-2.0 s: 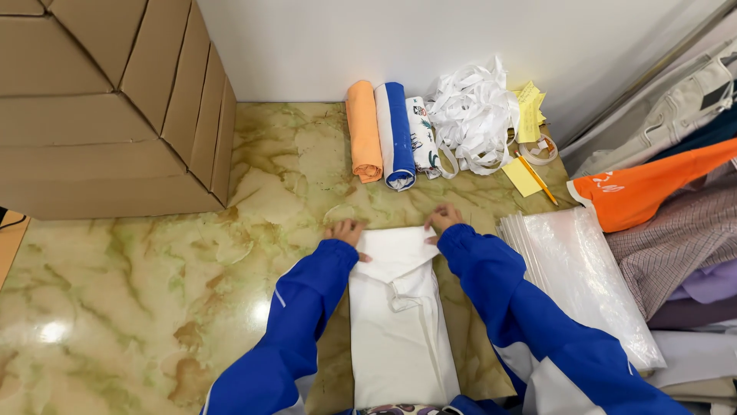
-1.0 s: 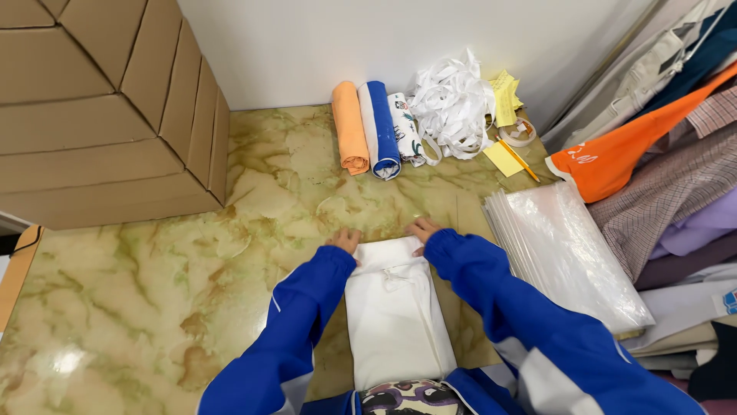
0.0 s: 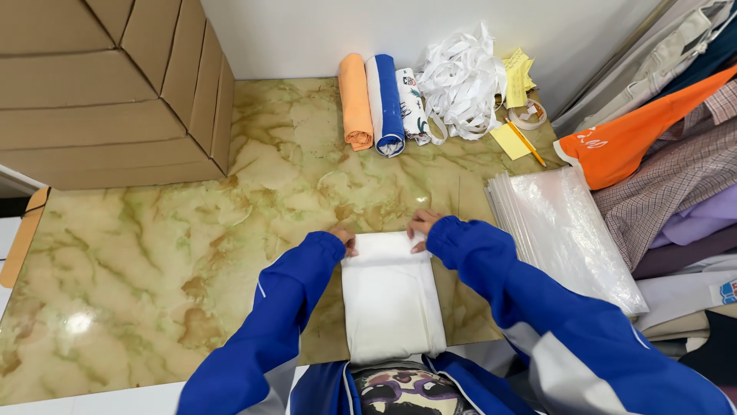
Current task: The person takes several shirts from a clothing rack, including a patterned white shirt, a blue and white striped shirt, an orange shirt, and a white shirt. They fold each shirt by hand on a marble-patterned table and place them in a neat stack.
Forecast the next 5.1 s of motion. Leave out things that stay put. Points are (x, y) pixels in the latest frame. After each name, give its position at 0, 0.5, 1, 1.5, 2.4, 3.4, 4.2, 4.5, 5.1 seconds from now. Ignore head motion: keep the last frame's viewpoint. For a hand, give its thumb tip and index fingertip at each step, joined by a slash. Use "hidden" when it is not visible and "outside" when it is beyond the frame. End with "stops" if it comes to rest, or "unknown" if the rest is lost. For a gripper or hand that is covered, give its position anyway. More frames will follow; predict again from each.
plain white shirt: (390, 294) (391, 317) (394, 317) (398, 307) (397, 317) (403, 308) (398, 288) (404, 286) (402, 279)
left hand: (358, 255)/(352, 248) (362, 251)/(358, 254) (359, 299)/(350, 271) (370, 278)/(366, 254) (355, 247)/(354, 254) (367, 277)/(363, 243) (361, 261)/(355, 211) (370, 242)/(376, 230) (378, 253)/(380, 239)
right hand: (409, 252)/(411, 235) (412, 274)/(404, 252) (418, 280)/(405, 259) (410, 275)/(406, 255) (409, 261)/(399, 237) (414, 285)/(399, 245) (418, 265)/(411, 233) (415, 271)/(404, 232) (423, 275)/(409, 240)

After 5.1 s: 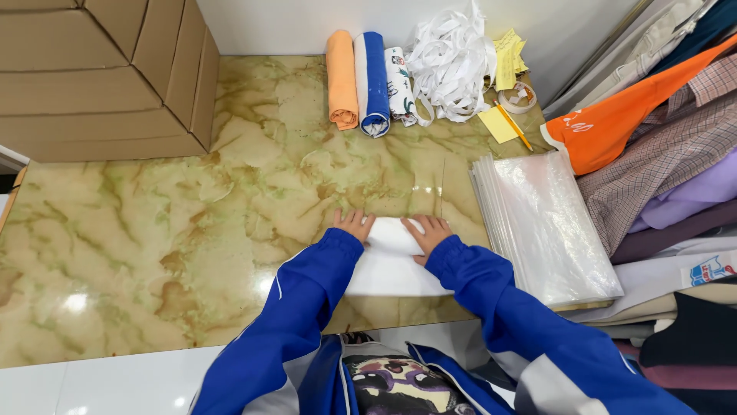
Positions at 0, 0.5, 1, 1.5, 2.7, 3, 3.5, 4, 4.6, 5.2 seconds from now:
plain white shirt: (390, 254) (380, 251) (377, 258) (337, 191) (398, 54) (392, 69) stops
left hand: (370, 231)/(372, 217) (372, 273)/(361, 240) (363, 263)/(353, 238) (336, 190)/(315, 202) (368, 101)/(372, 100) (366, 130)/(373, 130) (368, 131)/(377, 131) (613, 230)/(624, 236) outside outside
right hand: (414, 254)/(400, 218) (411, 264)/(402, 232) (388, 283)/(401, 256) (358, 222)/(369, 200) (397, 96)/(429, 86) (411, 128)/(431, 124) (503, 166)/(508, 162) outside outside outside

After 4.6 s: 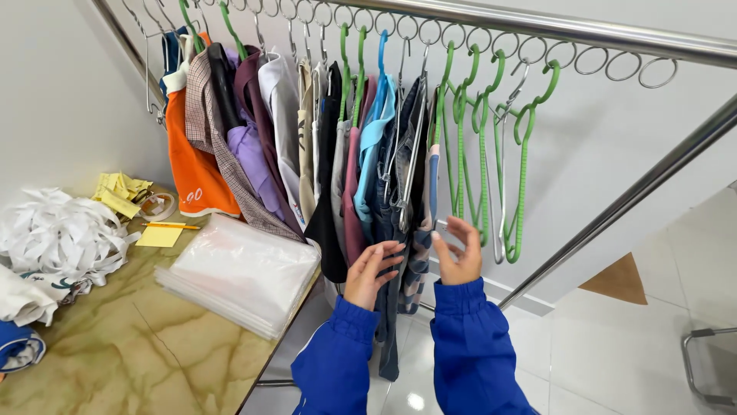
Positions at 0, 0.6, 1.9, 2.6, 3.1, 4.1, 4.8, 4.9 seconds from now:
pink and blue striped shirt: (423, 244) (436, 241) (426, 260) (422, 333) (333, 357) (280, 394) outside outside
left hand: (380, 248)/(395, 244) (431, 206)/(423, 191) (438, 268)/(423, 279) (410, 261)/(396, 247) (298, 317)/(279, 297) (219, 380)/(197, 373) outside outside
right hand: (432, 234)/(451, 218) (452, 230)/(468, 228) (426, 281)/(431, 283) (454, 268)/(444, 264) (334, 323)/(334, 316) (282, 322)/(271, 329) outside outside

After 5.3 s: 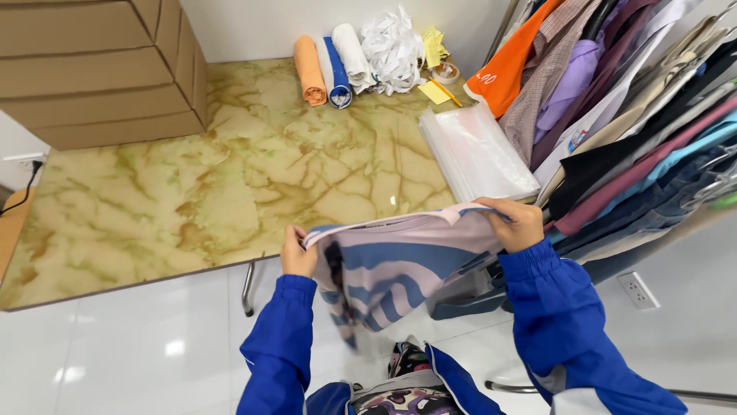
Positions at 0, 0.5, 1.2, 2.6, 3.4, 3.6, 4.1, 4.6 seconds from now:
pink and blue striped shirt: (397, 263) (373, 275) (364, 267) (351, 257) (372, 277) (365, 272) (333, 250) (349, 257)
left hand: (312, 236)/(302, 235) (289, 238)/(286, 243) (237, 234)/(229, 239) (357, 248)/(355, 237) (353, 256)/(356, 241) (352, 227)/(349, 210) (338, 218)/(333, 205) (278, 223)/(277, 213)
right hand: (477, 205)/(474, 200) (471, 199)/(468, 200) (475, 188)/(477, 190) (364, 241)/(355, 251) (411, 257)/(404, 248) (416, 241)/(407, 216) (375, 232)/(375, 216) (392, 237)/(396, 215)

